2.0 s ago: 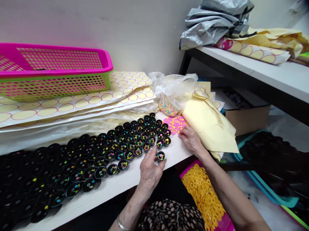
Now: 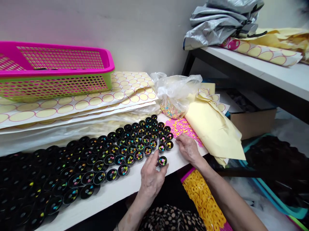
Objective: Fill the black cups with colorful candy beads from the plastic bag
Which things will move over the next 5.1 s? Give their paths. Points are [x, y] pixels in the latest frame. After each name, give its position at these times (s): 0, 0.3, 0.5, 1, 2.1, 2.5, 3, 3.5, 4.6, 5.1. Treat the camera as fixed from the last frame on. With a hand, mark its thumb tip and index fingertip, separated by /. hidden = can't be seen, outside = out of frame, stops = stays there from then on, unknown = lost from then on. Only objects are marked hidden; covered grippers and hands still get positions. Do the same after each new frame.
right hand: [179, 140]/[177, 143] [171, 128]/[170, 131] [170, 128]/[168, 131] [168, 129]/[168, 133] [178, 136]/[176, 139] [176, 136]/[176, 138] [180, 146]/[178, 150] [180, 148]/[176, 150] [168, 129]/[167, 133] [162, 131]/[162, 135]

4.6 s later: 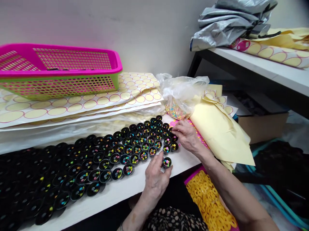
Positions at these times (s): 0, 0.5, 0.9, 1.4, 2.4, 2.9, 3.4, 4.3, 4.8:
right hand: [174, 130]/[172, 134] [167, 132]/[167, 136] [169, 131]/[169, 135] [169, 135]/[167, 136] [182, 144]/[182, 148] [184, 144]/[182, 146] [184, 143]/[181, 145] [159, 136]/[160, 139] [160, 136]/[160, 139]

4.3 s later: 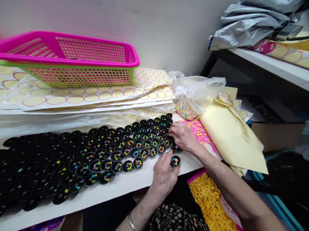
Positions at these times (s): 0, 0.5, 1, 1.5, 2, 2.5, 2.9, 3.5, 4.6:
left hand: [176, 163]/[173, 150] [176, 164]/[173, 150] [177, 161]/[173, 149] [177, 161]/[173, 149] [177, 162]/[173, 149] [177, 162]/[173, 149] [177, 163]/[173, 149] [175, 164]/[176, 157] [177, 161]/[175, 152]
right hand: [169, 133]/[169, 136] [170, 133]/[170, 136] [192, 130]/[189, 133] [208, 145]/[204, 147] [200, 148]/[196, 152] [191, 146]/[191, 149] [192, 145]/[191, 149] [171, 139]/[171, 144] [208, 140]/[206, 141]

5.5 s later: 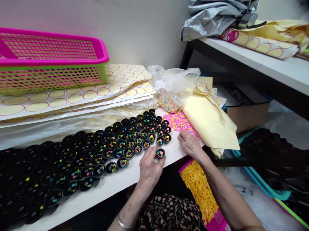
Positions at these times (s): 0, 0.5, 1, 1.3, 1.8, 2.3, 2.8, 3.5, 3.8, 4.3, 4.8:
left hand: [163, 156]/[159, 148] [162, 158]/[160, 150] [161, 159]/[161, 155] [161, 159]/[161, 156] [159, 160]/[160, 158] [159, 159]/[160, 153] [162, 158]/[159, 149] [132, 177]/[127, 173] [142, 178]/[142, 174] [143, 171]/[140, 164] [143, 170]/[140, 164]
right hand: [180, 137]/[179, 140] [179, 139]/[178, 141] [147, 144]/[148, 148] [149, 147]/[149, 150] [153, 134]/[151, 137] [151, 137]/[152, 142] [188, 132]/[185, 133] [182, 137]/[181, 139] [180, 135]/[178, 137] [139, 150]/[139, 154] [138, 150]/[138, 155]

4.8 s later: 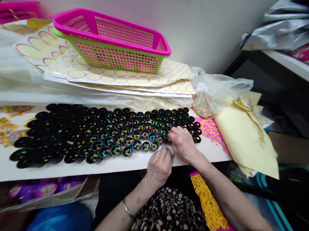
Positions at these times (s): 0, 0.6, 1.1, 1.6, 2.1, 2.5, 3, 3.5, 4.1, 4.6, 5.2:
right hand: [172, 138]/[170, 142] [221, 142]/[215, 141] [218, 142]/[213, 142] [217, 143]/[213, 142] [213, 142]/[211, 145] [214, 145]/[210, 146] [183, 124]/[181, 127] [178, 125]/[177, 129] [218, 132]/[214, 132] [215, 140]/[211, 142] [213, 142]/[209, 144]

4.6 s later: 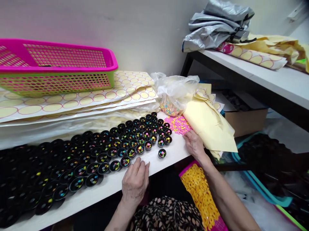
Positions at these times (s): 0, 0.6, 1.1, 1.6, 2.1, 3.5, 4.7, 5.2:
right hand: [186, 136]/[183, 139] [184, 139]/[183, 142] [172, 126]/[171, 129] [160, 121]/[160, 124] [160, 120]/[160, 124] [180, 139]/[179, 141] [155, 127]/[155, 129] [181, 127]/[179, 130]

